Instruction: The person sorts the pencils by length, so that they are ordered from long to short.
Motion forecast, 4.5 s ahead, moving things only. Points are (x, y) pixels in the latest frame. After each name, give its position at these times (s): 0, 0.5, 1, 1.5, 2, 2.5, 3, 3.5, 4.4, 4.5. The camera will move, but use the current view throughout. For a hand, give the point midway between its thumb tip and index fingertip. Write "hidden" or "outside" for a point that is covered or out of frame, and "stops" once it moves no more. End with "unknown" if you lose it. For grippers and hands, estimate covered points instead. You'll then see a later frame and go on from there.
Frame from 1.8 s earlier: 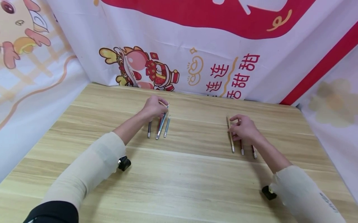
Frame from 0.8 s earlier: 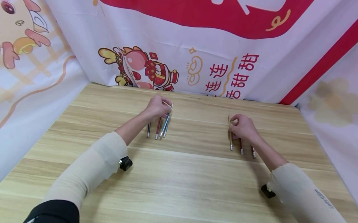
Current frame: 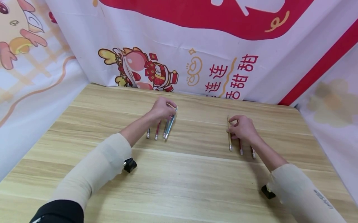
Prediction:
long teal pencil: (171, 126) (178, 128) (183, 128) (188, 129) (197, 131) (200, 132) (200, 131) (204, 133) (217, 131) (217, 132)
left hand: (173, 111) (181, 114) (185, 114) (190, 115) (198, 117) (201, 118) (201, 118) (205, 119) (216, 119) (217, 119)

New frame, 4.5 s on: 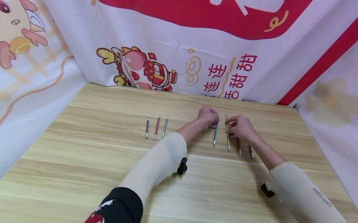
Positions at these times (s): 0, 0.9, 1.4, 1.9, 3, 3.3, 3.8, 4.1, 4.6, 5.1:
left hand: (216, 119) (214, 121) (217, 122) (219, 124) (219, 124) (219, 124) (219, 124) (218, 123) (213, 120) (203, 117)
right hand: (223, 127) (222, 127) (222, 127) (222, 127) (222, 127) (222, 127) (222, 127) (223, 124) (218, 122) (209, 122)

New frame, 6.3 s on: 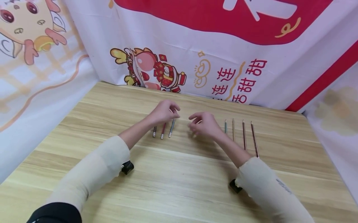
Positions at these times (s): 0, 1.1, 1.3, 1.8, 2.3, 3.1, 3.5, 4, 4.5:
short red pencil: (164, 128) (164, 128) (164, 128) (164, 128) (163, 128) (164, 127) (163, 127) (169, 127) (176, 128)
left hand: (177, 114) (161, 113) (159, 113) (158, 112) (157, 111) (156, 111) (154, 112) (158, 114) (164, 117)
right hand: (186, 122) (167, 117) (166, 117) (163, 119) (162, 122) (161, 121) (160, 120) (166, 120) (172, 119)

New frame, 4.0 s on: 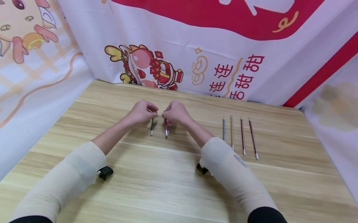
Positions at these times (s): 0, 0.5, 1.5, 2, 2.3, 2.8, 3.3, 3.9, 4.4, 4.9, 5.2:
short red pencil: (166, 125) (173, 127) (190, 128) (198, 129) (202, 130) (208, 131) (213, 130) (216, 130) stops
short blue pencil: (169, 129) (169, 129) (171, 125) (171, 124) (171, 125) (170, 124) (171, 124) (176, 125) (181, 126) (186, 126) (189, 126)
left hand: (155, 113) (161, 115) (171, 119) (171, 118) (170, 118) (171, 117) (171, 117) (178, 119) (184, 119) (188, 119) (190, 119)
right hand: (163, 118) (169, 118) (185, 119) (193, 121) (197, 121) (203, 122) (208, 122) (212, 121) (212, 121) stops

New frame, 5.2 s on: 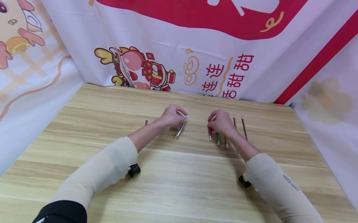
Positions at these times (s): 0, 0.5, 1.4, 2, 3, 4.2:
short blue pencil: (182, 127) (187, 127) (193, 126) (195, 126) (197, 128) (199, 129)
left hand: (184, 119) (189, 120) (194, 120) (195, 120) (197, 123) (199, 124)

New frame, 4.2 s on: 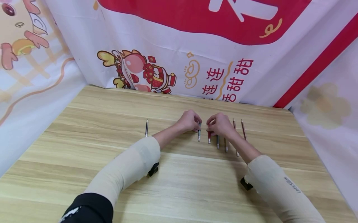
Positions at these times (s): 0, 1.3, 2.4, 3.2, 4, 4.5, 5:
short black pencil: (147, 129) (147, 129) (147, 129) (146, 129) (144, 128) (149, 128) (155, 126)
left hand: (199, 126) (185, 121) (156, 116) (145, 121) (145, 123) (150, 122) (155, 121)
right hand: (204, 127) (198, 124) (194, 127) stops

